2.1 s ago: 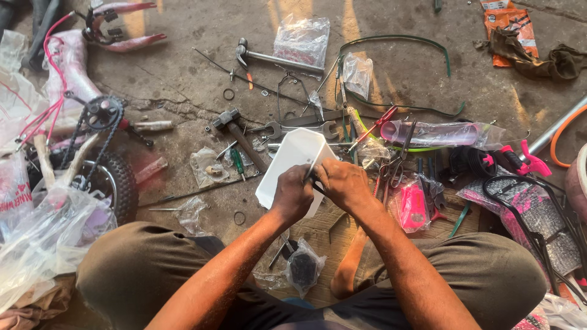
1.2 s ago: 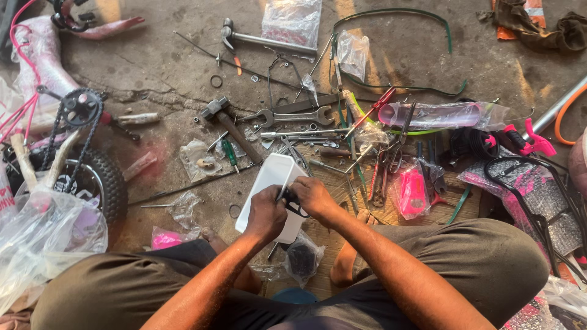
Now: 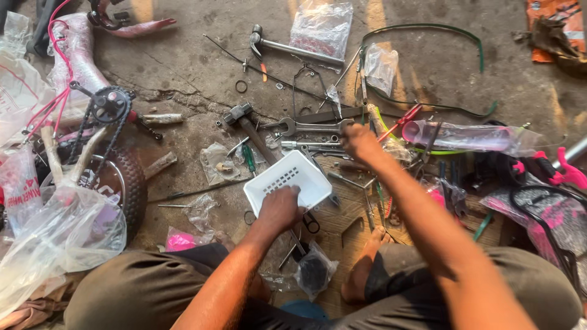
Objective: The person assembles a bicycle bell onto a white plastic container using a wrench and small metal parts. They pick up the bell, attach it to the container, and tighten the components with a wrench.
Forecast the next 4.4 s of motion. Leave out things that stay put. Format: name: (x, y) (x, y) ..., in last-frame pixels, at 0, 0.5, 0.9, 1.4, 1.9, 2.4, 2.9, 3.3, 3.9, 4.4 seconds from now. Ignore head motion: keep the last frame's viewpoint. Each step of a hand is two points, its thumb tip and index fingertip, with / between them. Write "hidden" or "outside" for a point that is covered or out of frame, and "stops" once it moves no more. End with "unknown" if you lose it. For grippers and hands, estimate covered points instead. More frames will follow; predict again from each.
white plastic basket: (288, 183) (319, 243) stops
small metal bolt: hidden (354, 201) (349, 206) (346, 185) (350, 185) (345, 183) (338, 183) (335, 191) hidden hidden
left hand: (303, 207)/(296, 196) (339, 197)/(347, 199) (338, 196)/(342, 204) (342, 180)/(344, 196) (342, 184)/(345, 193) (341, 180)/(343, 196) (329, 179)/(326, 195) (331, 184)/(325, 195) (340, 194)/(332, 200) (336, 221)/(329, 218)
right hand: (345, 138)/(344, 134) (358, 203)/(362, 195) (351, 210)/(352, 205) (350, 192)/(350, 186) (354, 192)/(354, 186) (353, 191)/(351, 185) (346, 187)/(340, 188) (345, 194)/(341, 191) (343, 192)/(341, 187) (339, 220)/(344, 223)

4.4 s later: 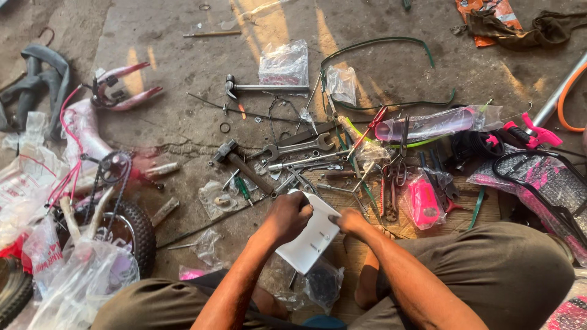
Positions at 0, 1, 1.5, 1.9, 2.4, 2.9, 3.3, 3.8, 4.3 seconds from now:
white plastic basket: (307, 234) (276, 156) (275, 160) (275, 160) (277, 161) (273, 162) (277, 154) (299, 185) (294, 158)
black metal bracket: hidden hidden hidden hidden hidden hidden hidden (302, 183) (302, 165)
left hand: (309, 205)/(304, 206) (298, 185)/(297, 186) (301, 187)/(302, 187) (300, 188)/(302, 193) (308, 191)/(303, 191) (307, 191)/(300, 197) (296, 188)/(293, 187) (279, 171)/(271, 168) (279, 172)/(276, 167)
right hand: (327, 215)/(334, 218) (327, 149)/(326, 134) (325, 148)/(323, 134) (320, 146)/(322, 135) (320, 146)/(322, 136) (319, 149)/(320, 135) (324, 139)/(327, 140) (302, 168)/(317, 176) (306, 170)/(304, 177)

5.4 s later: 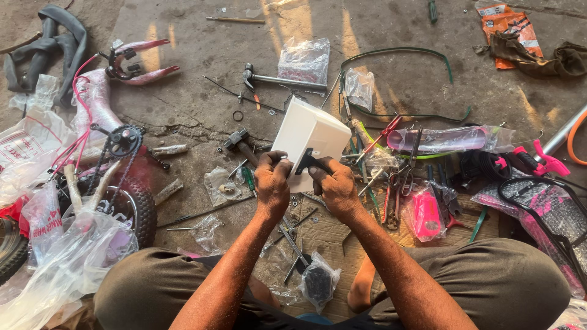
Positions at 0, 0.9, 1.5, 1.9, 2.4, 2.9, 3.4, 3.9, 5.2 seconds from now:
white plastic basket: (310, 142) (305, 148) (307, 136) (308, 144) (312, 142) (313, 152) (307, 158) (288, 147) (291, 150)
black metal bracket: (309, 162) (309, 164) (312, 155) (311, 157) (316, 154) (318, 161) (307, 163) (286, 151) (300, 149)
left hand: (285, 161)/(285, 156) (291, 163)/(292, 164) (287, 155)/(290, 153) (296, 162)/(302, 164) (304, 175)/(305, 167) (309, 179)/(307, 173) (304, 173)/(303, 183) (282, 151)/(290, 167) (287, 153)/(299, 171)
right hand: (312, 169)/(306, 163) (314, 167)/(309, 170) (320, 158)/(319, 155) (319, 161)/(317, 160) (325, 157)/(324, 162) (325, 161)/(324, 168) (316, 162)/(316, 165) (350, 151)/(342, 142) (300, 170)/(298, 164)

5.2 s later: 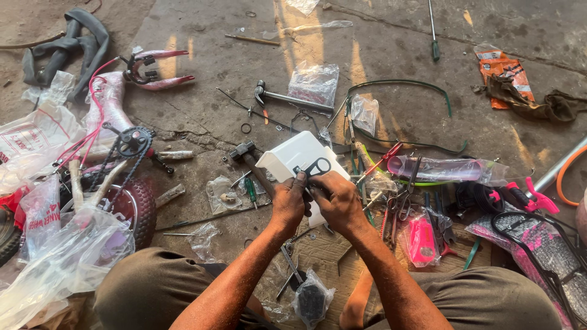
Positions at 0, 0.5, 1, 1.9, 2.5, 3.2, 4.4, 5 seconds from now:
white plastic basket: (305, 170) (301, 168) (300, 165) (300, 166) (309, 166) (298, 177) (284, 185) (278, 140)
black metal bracket: (314, 170) (316, 169) (310, 168) (322, 169) (324, 176) (303, 190) (307, 182) (273, 159)
left hand: (301, 173)/(311, 191) (300, 171)/(311, 188) (295, 169)/(305, 188) (308, 169)/(311, 189) (310, 172)/(312, 190) (283, 163)/(299, 183) (288, 154)/(293, 174) (243, 136)/(253, 171)
right hand: (314, 190)/(312, 184) (308, 195)/(315, 181) (308, 197)/(316, 190) (313, 189)/(319, 183) (312, 190)/(319, 187) (307, 192)/(307, 182) (297, 198)/(299, 192) (331, 197)/(331, 197)

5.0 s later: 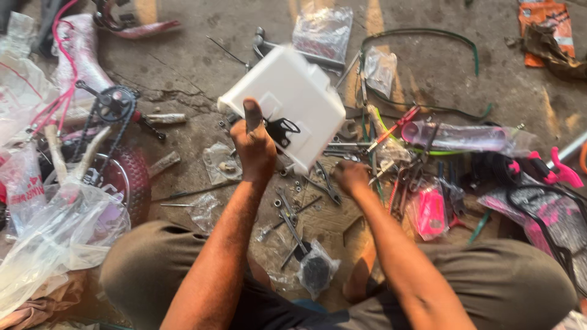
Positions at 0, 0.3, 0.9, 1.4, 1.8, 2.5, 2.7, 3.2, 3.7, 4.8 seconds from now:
white plastic basket: (286, 108) (288, 121) (280, 127) (301, 129) (305, 130) (300, 124) (308, 126) stops
black metal bracket: (281, 130) (295, 135) (298, 132) (317, 138) (320, 139) (312, 142) (322, 147) stops
small open-end wrench: hidden hidden hidden (336, 154) (330, 154) (324, 171) (328, 158) (325, 170) (331, 157) (329, 156)
left hand: (247, 104)/(258, 142) (261, 107)/(270, 146) (277, 102)/(281, 137) (296, 101)/(303, 118) (298, 108)/(309, 123) (288, 115)/(298, 119) (304, 117)/(311, 120) (303, 118)/(310, 120) (307, 117)/(316, 122) (307, 119)/(315, 128)
right hand: (337, 166)/(337, 165) (296, 157)/(304, 147) (344, 157)/(343, 158) (347, 155)/(341, 151) (339, 154)/(340, 158) (333, 179)/(324, 179) (332, 162)/(330, 160) (330, 171)/(328, 183) (339, 161)/(341, 159) (333, 155)/(336, 150)

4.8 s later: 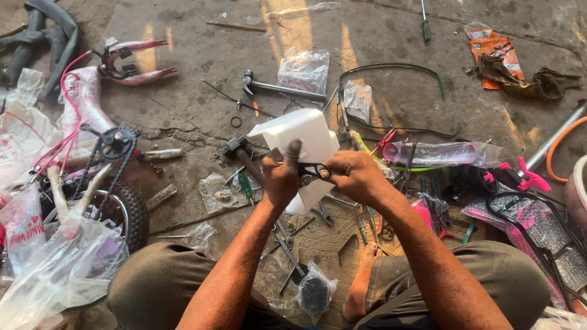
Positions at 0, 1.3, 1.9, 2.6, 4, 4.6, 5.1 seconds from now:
white plastic basket: (298, 154) (295, 165) (308, 152) (300, 160) (320, 195) (314, 199) (314, 214)
black metal bracket: (312, 171) (304, 178) (303, 169) (306, 174) (322, 198) (321, 205) (323, 217)
small open-end wrench: (318, 178) (310, 190) (301, 197) (309, 195) (333, 173) (340, 180) (324, 191)
left hand: (296, 144)/(304, 153) (284, 149)/(291, 162) (288, 138)/(296, 143) (288, 144)/(297, 155) (315, 156)/(315, 187) (319, 162)/(318, 189) (328, 178)/(325, 198)
right hand: (322, 176)/(324, 172) (314, 184)/(315, 190) (295, 205)/(294, 209) (315, 193)/(310, 206) (337, 174)/(340, 167) (350, 180)/(348, 174) (332, 181)/(333, 180)

